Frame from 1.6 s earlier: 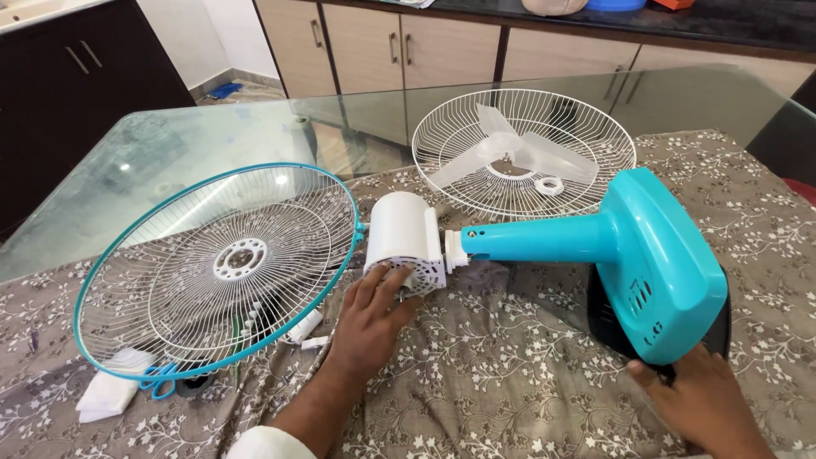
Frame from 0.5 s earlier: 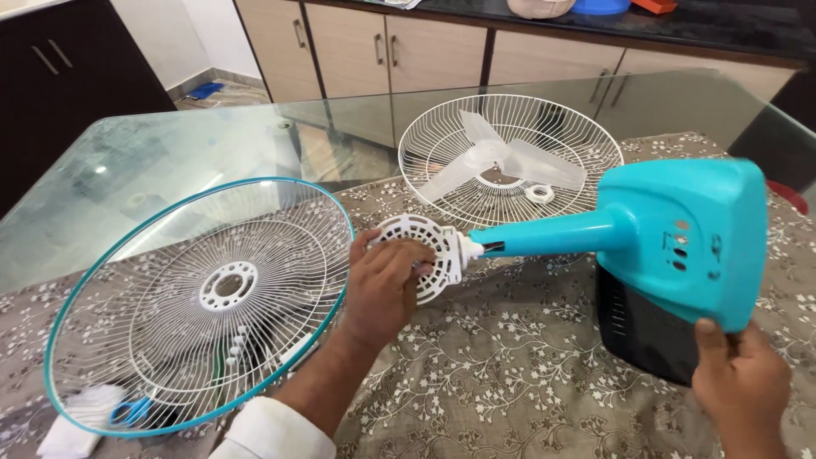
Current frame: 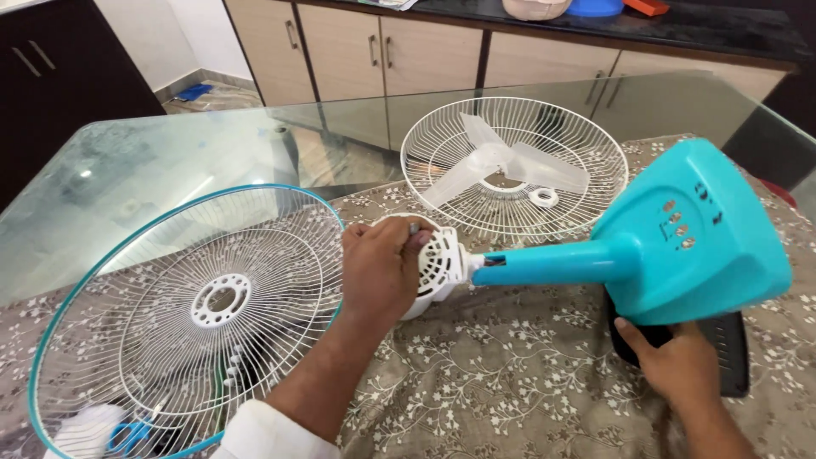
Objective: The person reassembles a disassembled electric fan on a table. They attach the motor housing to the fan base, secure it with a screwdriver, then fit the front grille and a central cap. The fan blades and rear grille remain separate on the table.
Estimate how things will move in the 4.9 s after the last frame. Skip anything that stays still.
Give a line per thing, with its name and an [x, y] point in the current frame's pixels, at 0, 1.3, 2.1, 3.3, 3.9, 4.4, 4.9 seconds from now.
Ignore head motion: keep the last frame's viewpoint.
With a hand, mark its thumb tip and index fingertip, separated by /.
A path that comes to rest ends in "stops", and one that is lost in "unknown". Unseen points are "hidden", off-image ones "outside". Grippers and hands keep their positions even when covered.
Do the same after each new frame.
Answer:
turquoise fan body with white motor: [567, 263] [557, 258] [565, 273] [583, 303] stops
blue-rimmed fan grille: [219, 301] [219, 301] [219, 301] [196, 326] [134, 275] [378, 226] [440, 309]
black base plate: [682, 338] [752, 328] stops
left hand: [424, 232]/[424, 237] [432, 283]/[349, 225] [451, 313]/[361, 263] [234, 383]/[253, 381] [218, 396]/[227, 383] [303, 435]/[308, 385] [304, 452]/[318, 403]
right hand: [619, 323]/[660, 310] [614, 308]/[652, 300] [629, 307]/[681, 307] [575, 370]/[619, 345] [552, 384]/[571, 350] [714, 367]/[602, 284] [678, 413]/[614, 294]

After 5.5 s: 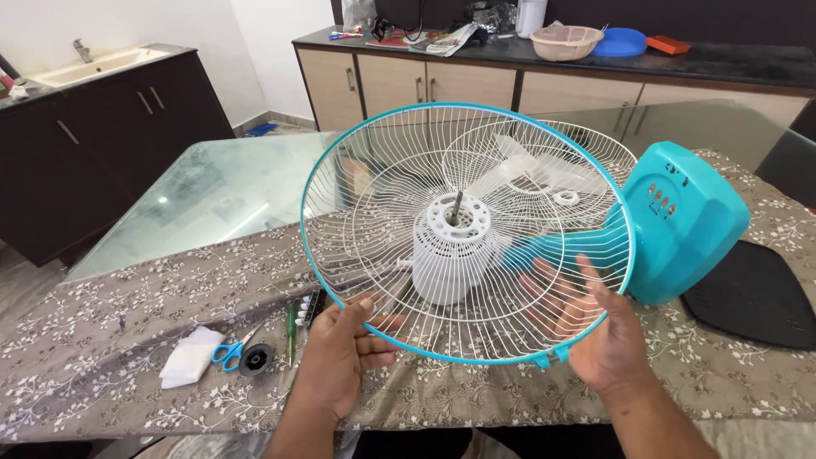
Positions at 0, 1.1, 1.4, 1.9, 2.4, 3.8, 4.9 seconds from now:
blue-rimmed fan grille: [459, 219] [451, 228] [451, 230] [449, 229] [443, 230] [443, 230] [450, 235]
left hand: [363, 298]/[371, 302] [329, 293]/[351, 299] [338, 301]/[354, 301] [348, 350]/[337, 339] [262, 369]/[251, 364] [296, 343]/[259, 327] [336, 313]/[333, 299]
right hand: [601, 285]/[576, 257] [633, 276]/[570, 266] [631, 281]/[567, 272] [524, 329]/[499, 334] outside [588, 301]/[607, 300] [719, 281]/[728, 289]

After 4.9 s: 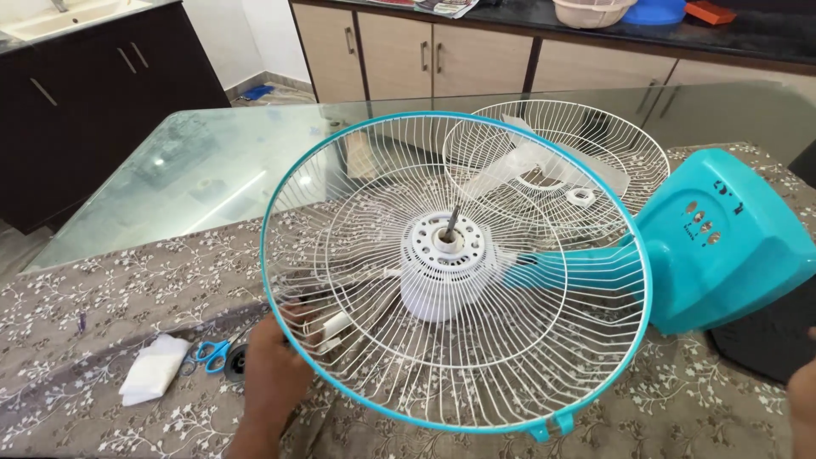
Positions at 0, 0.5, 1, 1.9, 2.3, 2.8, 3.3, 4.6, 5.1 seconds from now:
white fan grille: [551, 170] [551, 170] [551, 166] [637, 111] [688, 91] [783, 77] outside [73, 357] outside
translucent fan blades: [530, 157] [530, 157] [526, 156] [619, 94] [682, 71] [783, 50] outside [40, 301] outside
white plastic ring nut: [581, 196] [581, 196] [578, 195] [644, 152] [702, 138] [799, 139] outside [249, 358] [44, 322]
left hand: [313, 329]/[311, 312] [230, 261]/[247, 234] [238, 260]/[243, 238] [214, 275]/[220, 251] [223, 296]/[225, 269] [285, 335]/[280, 311] [347, 354]/[341, 331] outside outside

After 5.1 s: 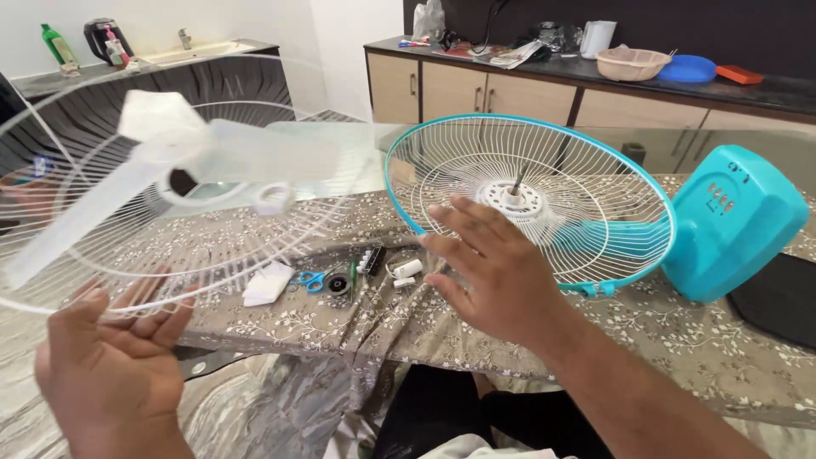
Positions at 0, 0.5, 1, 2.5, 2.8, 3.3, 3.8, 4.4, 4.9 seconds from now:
white fan grille: [185, 179] [181, 237] [287, 232] [282, 244] [282, 244] [282, 244] [295, 258] stops
translucent fan blades: [179, 143] [182, 219] [278, 221] [276, 233] [276, 233] [276, 233] [288, 243] stops
white plastic ring nut: [273, 198] [261, 242] [336, 242] [333, 248] [333, 248] [333, 248] [344, 261] [349, 267] [356, 258]
round black cap: [337, 283] [337, 283] [337, 283] [346, 293] [348, 296] [397, 298] [406, 291] stops
left hand: [96, 303]/[106, 285] [187, 310]/[167, 314] [283, 281]/[263, 288] [393, 320]/[365, 298] [395, 324]/[365, 303] [381, 308]/[372, 288] [352, 303]/[340, 301] [346, 281]/[346, 268] [358, 258]/[351, 258]
right hand: [427, 279]/[427, 242] [391, 357]/[392, 339] [396, 354]/[394, 332] [417, 350]/[414, 326] [419, 347]/[416, 324] [402, 358]/[393, 304] [391, 363]/[391, 314] [385, 320]/[389, 295] [388, 305]/[390, 253]

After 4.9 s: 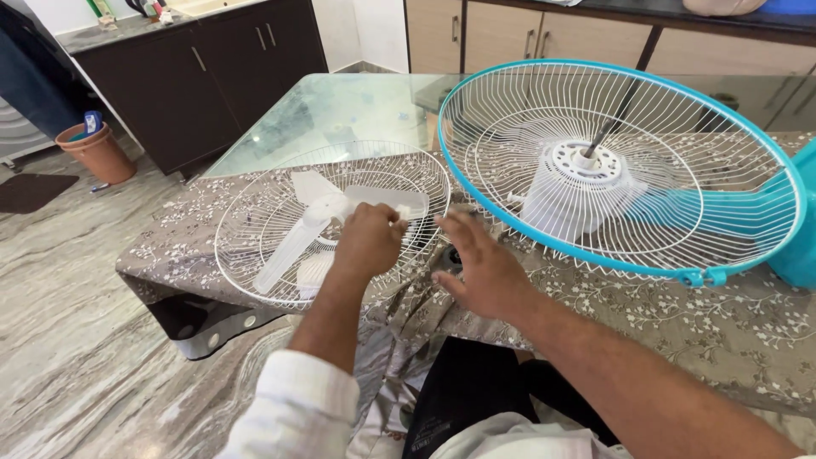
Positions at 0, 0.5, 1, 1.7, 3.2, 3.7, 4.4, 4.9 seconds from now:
white plastic ring nut: [400, 224] [434, 261] [557, 217] [669, 129] [674, 138] [762, 113] [786, 199] [797, 199]
left hand: [404, 225]/[395, 224] [427, 270]/[425, 258] [568, 246]/[546, 175] [579, 184]/[581, 132] [467, 122]/[451, 85] [513, 119]/[490, 86] [440, 162]/[457, 166] [452, 170]/[462, 164]
right hand: [436, 279]/[440, 222] [436, 293]/[442, 251] [555, 239]/[575, 214] [655, 157]/[670, 129] [657, 159]/[672, 144] [763, 90]/[759, 107] [791, 182]/[758, 191] [779, 191]/[764, 189]

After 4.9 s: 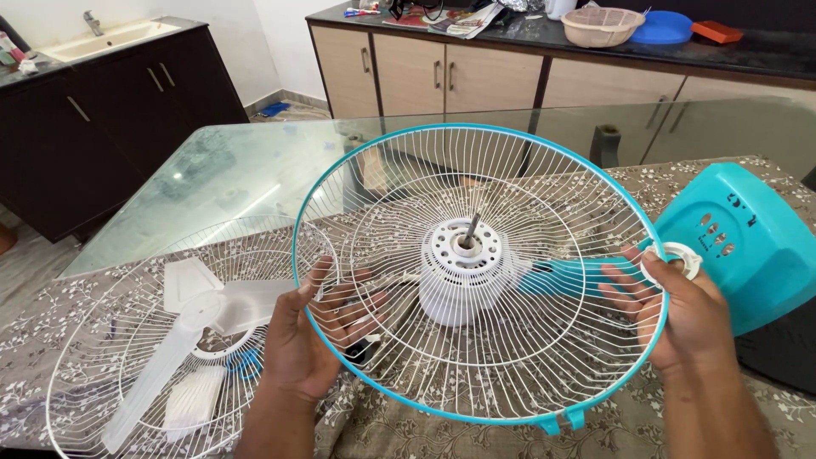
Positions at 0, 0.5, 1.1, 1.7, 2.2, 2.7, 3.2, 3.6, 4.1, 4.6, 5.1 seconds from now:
white plastic ring nut: [672, 263] [672, 264] [663, 279] [662, 261] [643, 246] [639, 244] [649, 261] [649, 259] [649, 249] [650, 257] [649, 264]
left hand: [306, 284]/[332, 258] [306, 279]/[334, 254] [288, 264]/[328, 243] [300, 287]/[322, 260] [318, 317]/[317, 289] [292, 302]/[320, 280] [292, 272]/[318, 246] [290, 270]/[317, 242] [284, 270]/[318, 241] [279, 252]/[320, 230] [286, 238]/[330, 220]
right hand: [655, 255]/[642, 250] [652, 259]/[644, 251] [643, 281]/[635, 269] [658, 252]/[637, 241] [655, 234]/[624, 226] [656, 232]/[624, 223] [655, 258]/[628, 246] [678, 249]/[633, 243] [669, 245]/[633, 235] [670, 254]/[640, 249] [682, 257]/[639, 261]

